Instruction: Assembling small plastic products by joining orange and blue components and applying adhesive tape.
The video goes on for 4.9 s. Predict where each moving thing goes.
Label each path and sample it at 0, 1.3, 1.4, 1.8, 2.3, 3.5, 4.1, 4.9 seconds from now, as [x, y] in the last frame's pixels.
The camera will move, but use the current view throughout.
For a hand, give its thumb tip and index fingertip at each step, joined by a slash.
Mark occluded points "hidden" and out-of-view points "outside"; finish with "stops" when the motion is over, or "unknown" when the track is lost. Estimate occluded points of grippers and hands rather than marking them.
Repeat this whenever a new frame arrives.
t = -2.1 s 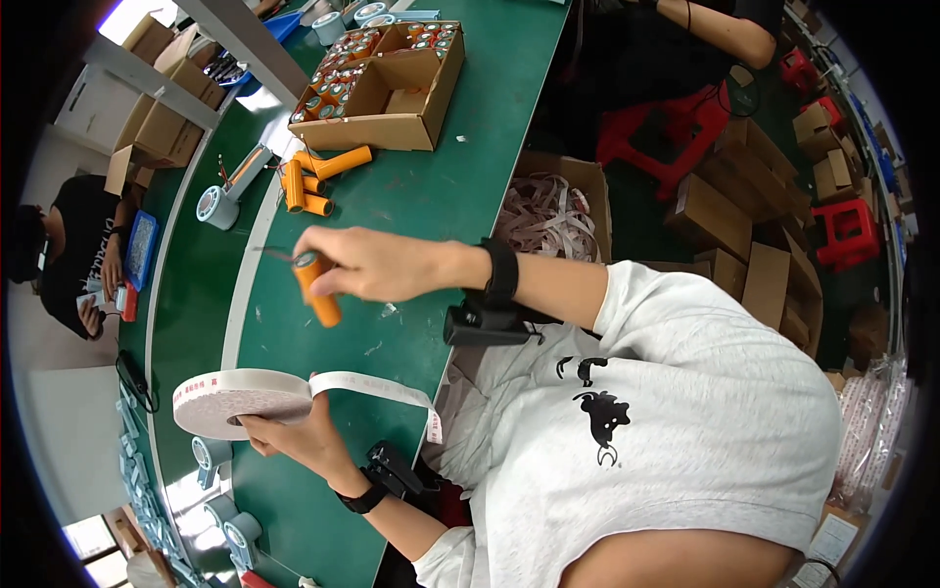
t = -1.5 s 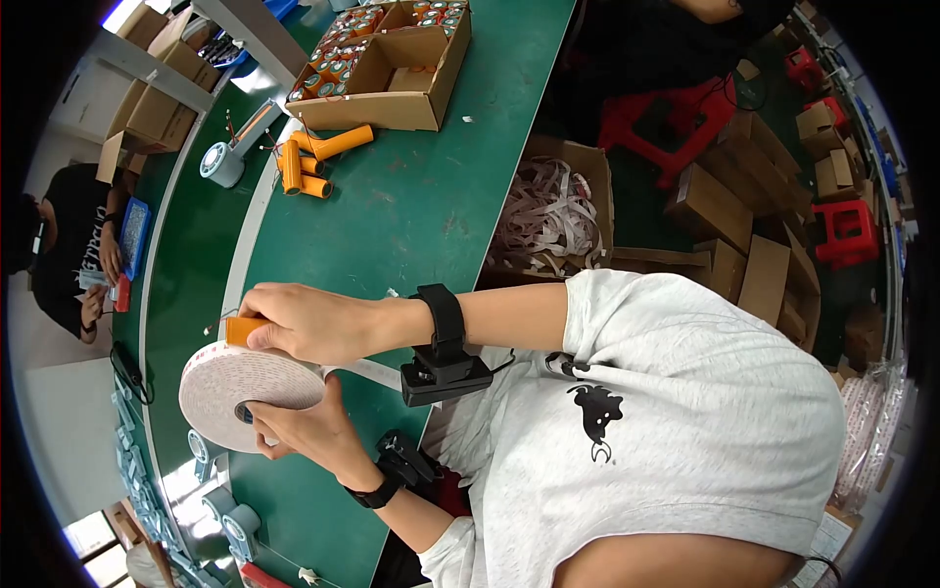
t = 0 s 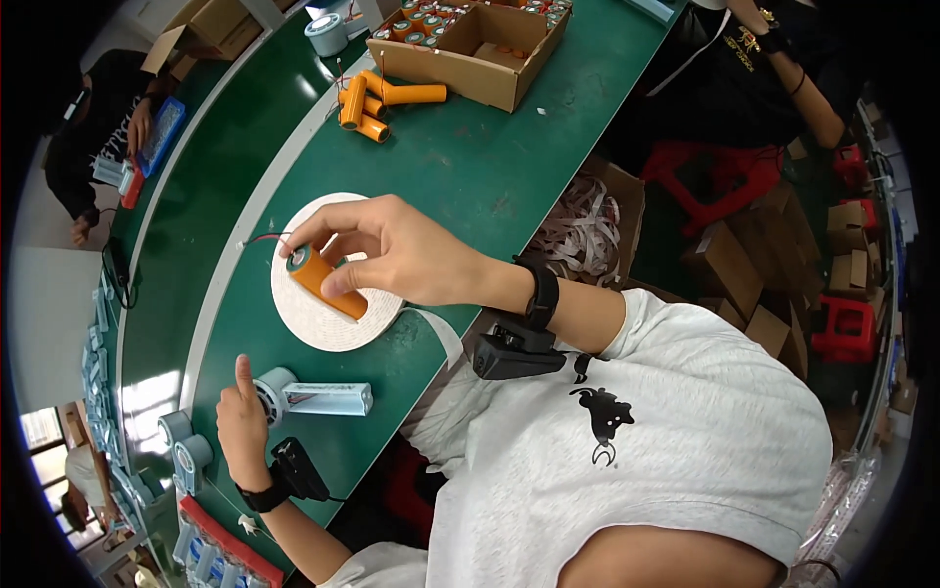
orange battery with wires: [326, 284] [289, 450] [291, 449] [314, 446] [335, 430] [324, 451] [305, 435] [326, 430]
light blue fan housing: [305, 397] [279, 420] [280, 421] [289, 411] [312, 409] [292, 425] [285, 423] [299, 423]
left hand: [253, 378]/[246, 399] [261, 386]/[262, 392] [264, 387]/[262, 388] [291, 385]/[276, 372] [297, 405]/[286, 372] [299, 399]/[265, 366] [310, 404]/[266, 368] [312, 404]/[281, 365]
right hand: [328, 287]/[290, 251] [320, 377]/[311, 374] [317, 378]/[308, 373] [318, 377]/[309, 370] [326, 377]/[311, 363] [332, 397]/[327, 393] [331, 402]/[336, 388] [361, 399]/[326, 387]

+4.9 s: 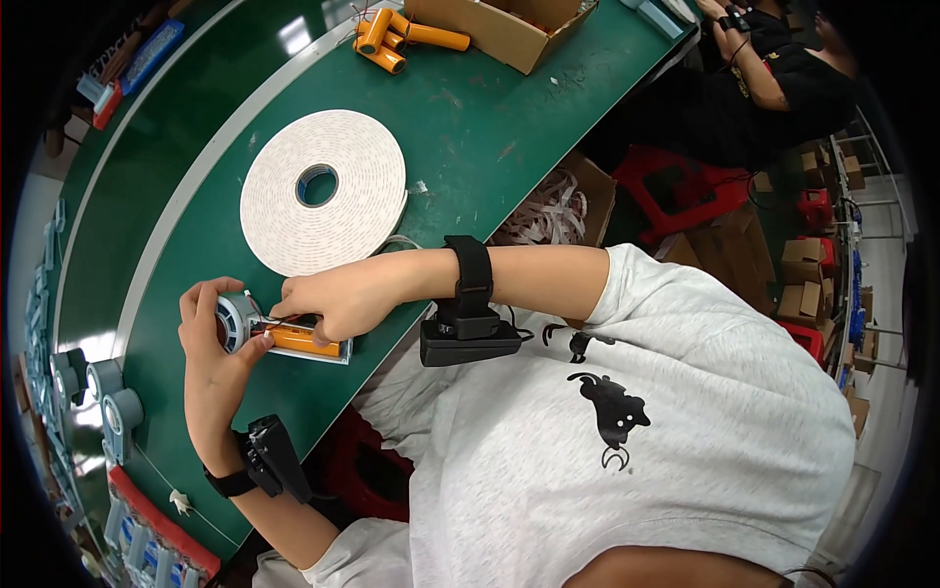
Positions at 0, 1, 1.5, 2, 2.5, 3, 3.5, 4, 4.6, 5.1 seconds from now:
white foam tape roll: [323, 191] [323, 191] [323, 191] [323, 191] [328, 186] [230, 181] [235, 211] [249, 222] [363, 188] [396, 156]
orange battery with wires: [305, 341] [247, 386] [359, 187] [210, 74] outside stops
orange battery with wires: [374, 31] [374, 31] [374, 31] [398, 72] [425, 123] [483, 199] [340, 103] [292, 99] outside [390, 95]
light blue fan housing: [269, 329] [213, 381] [270, 196] [189, 85] outside stops
light blue fan housing: hidden hidden hidden hidden hidden [475, 234] [475, 234] [475, 234] [475, 234] [198, 296]
left hand: [264, 346]/[235, 294] [264, 335]/[233, 294] [200, 317]/[158, 272] [164, 114]/[134, 102] [338, 271]/[309, 198] [303, 224]/[202, 199] [308, 250]/[207, 222] [334, 249]/[231, 231] [400, 236]/[333, 192] [179, 275]/[160, 242]
right hand: [323, 345]/[281, 330] [302, 314]/[299, 303] [290, 312]/[287, 295] [367, 39]/[363, 35] [417, 172]/[432, 142] [441, 243]/[438, 231] [304, 136]/[294, 119] [273, 126]/[284, 124] outside [358, 85]/[332, 84]

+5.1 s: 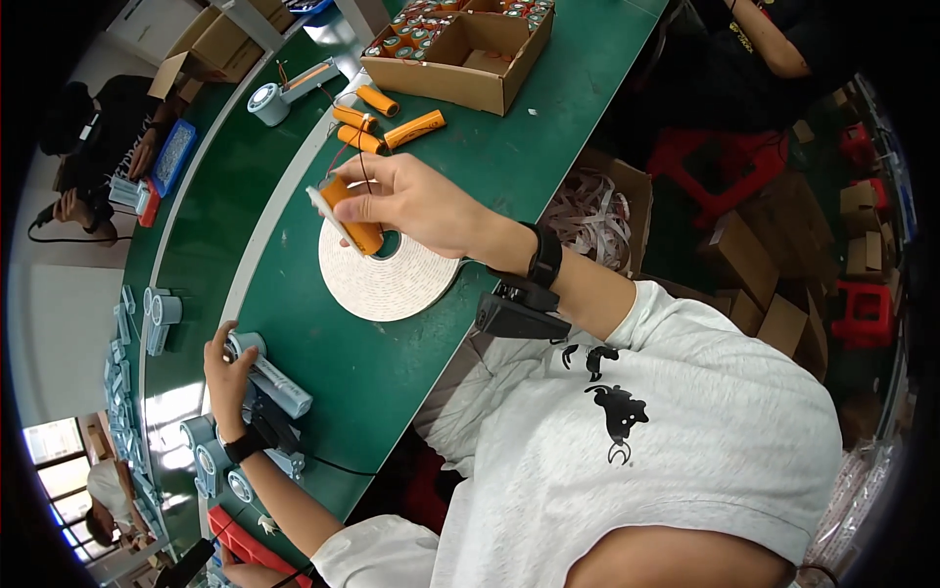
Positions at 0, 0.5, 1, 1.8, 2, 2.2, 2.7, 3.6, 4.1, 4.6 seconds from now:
white foam tape roll: [388, 257] [388, 257] [388, 257] [388, 257] [388, 257] [388, 257] [388, 257] [384, 256] [261, 352] [279, 343]
orange battery with wires: [352, 215] [310, 296] [293, 333] [310, 347] [313, 349] [317, 352] [178, 303] [243, 244] stops
orange battery with wires: [361, 140] [361, 140] [361, 140] [361, 140] [361, 140] [361, 140] [391, 166] [457, 228] [430, 272] [354, 272]
light blue fan housing: [264, 372] [299, 349] [290, 356] [276, 364] [283, 370] [291, 371] [166, 318] [234, 276] stops
left hand: [251, 346]/[230, 321] [300, 349]/[277, 331] [295, 331]/[294, 321] [288, 362]/[267, 330] [295, 374]/[269, 331] [292, 379]/[258, 341] [167, 348]/[139, 325] [424, 295]/[375, 232] [325, 338]/[209, 357] [356, 349]/[247, 361]
right hand: [335, 201]/[321, 196] [312, 301]/[295, 276] [306, 333]/[291, 320] [317, 345]/[308, 336] [313, 345]/[297, 338] [324, 342]/[289, 330] [314, 151]/[311, 140] [448, 252]/[478, 238] [407, 290]/[419, 297] [332, 278]/[347, 293]

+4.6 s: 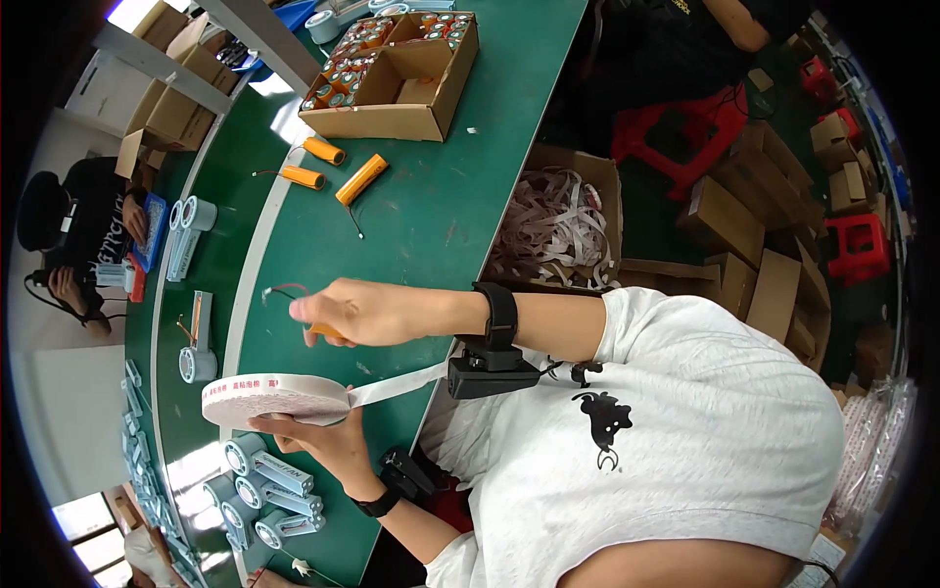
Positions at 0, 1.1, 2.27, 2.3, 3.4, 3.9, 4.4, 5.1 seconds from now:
white foam tape roll: [275, 401] [275, 340] [324, 288] stops
orange battery with wires: [326, 328] [280, 207] [343, 168] [353, 173] [326, 452] [371, 445] [314, 443] hidden
light blue fan housing: [264, 465] [264, 465] [264, 465] [264, 465] [284, 431] [297, 427] [312, 436] [289, 438]
left hand: [349, 393]/[250, 423] [345, 331]/[243, 332] [306, 324]/[278, 298] [276, 342]/[243, 320] [303, 440]/[289, 419] [317, 437]/[309, 423] [306, 424]/[301, 416] [312, 433]/[275, 405]
right hand: [306, 339]/[324, 348] [269, 179]/[264, 184] [370, 103]/[355, 84] [376, 126]/[361, 101] [339, 456]/[318, 455] [373, 447]/[360, 445] [334, 430]/[324, 422] [328, 421]/[320, 415]

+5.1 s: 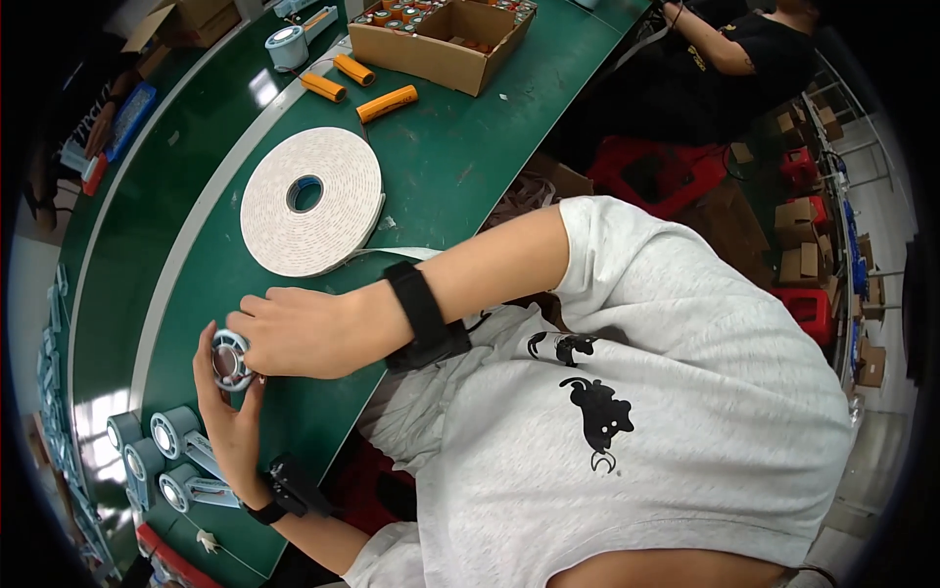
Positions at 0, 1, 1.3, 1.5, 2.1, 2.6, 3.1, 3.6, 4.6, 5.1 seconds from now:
white foam tape roll: [311, 200] [311, 200] [289, 194] [189, 214] [209, 285] [230, 275] [355, 208] stops
orange battery with wires: [386, 103] [414, 103] [402, 219] [411, 216] [262, 177] [259, 151] [411, 44] [306, 298] [289, 343] hidden
light blue fan housing: [235, 360] [240, 87] stops
light blue fan housing: [182, 438] [182, 438] [182, 438] [182, 438] [182, 438] [182, 438] [182, 438] [271, 360] [264, 361] [261, 359]
left hand: [250, 375]/[213, 331] [306, 287]/[276, 216] [312, 271]/[268, 197] [255, 263]/[175, 237] [288, 310]/[202, 290] [313, 293]/[222, 286] [189, 293]/[178, 249] [239, 357]/[219, 363] [250, 360]/[239, 346] [244, 360]/[233, 338]
right hand: [277, 358]/[268, 350] [393, 114]/[387, 114] [377, 253]/[396, 239] [384, 270]/[388, 256] [247, 192]/[256, 188] [232, 130]/[228, 140] [386, 31]/[371, 20] [288, 317]/[256, 308] [303, 338]/[288, 341] [316, 347]/[297, 347]

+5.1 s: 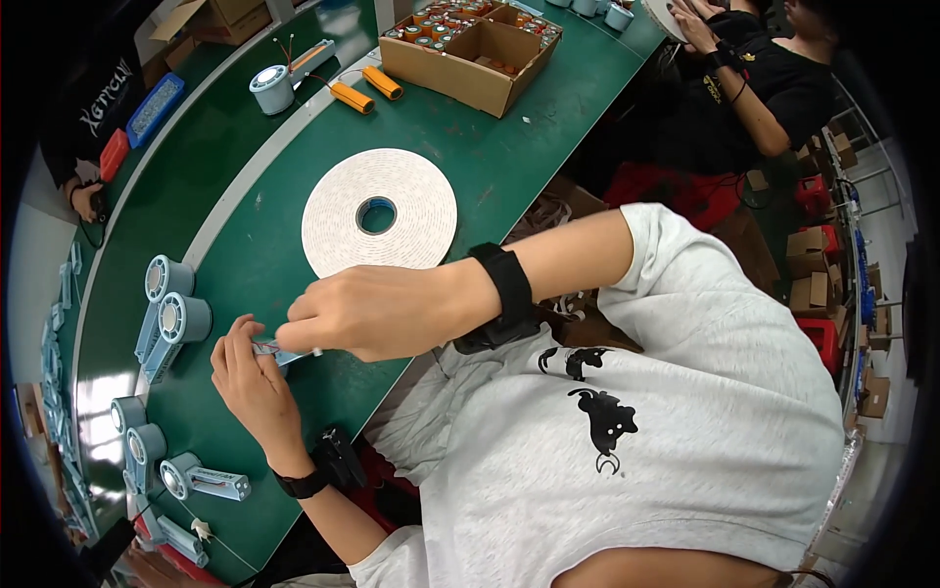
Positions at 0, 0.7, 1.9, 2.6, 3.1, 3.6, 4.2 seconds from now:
white foam tape roll: [379, 215] [379, 215] [379, 215] [379, 219] [270, 223] [229, 247] [241, 235]
orange battery with wires: hidden hidden [277, 201] [369, 47] stops
orange battery with wires: [352, 97] [352, 97] [352, 97] [452, 122] [464, 217] [363, 166] [281, 179]
light blue fan housing: [279, 351] [282, 344] [233, 192] [347, 63] stops
left hand: [259, 350]/[250, 328] [278, 338]/[270, 327] [201, 247]/[159, 188] [370, 315]/[363, 221] [290, 283]/[240, 230] [302, 274]/[215, 258] [322, 250]/[214, 255]
right hand: [332, 346]/[314, 344] [334, 334]/[318, 328] [286, 210]/[258, 202] [427, 149]/[430, 148] [447, 261]/[437, 259] [366, 193]/[348, 148] [288, 189]/[289, 166]

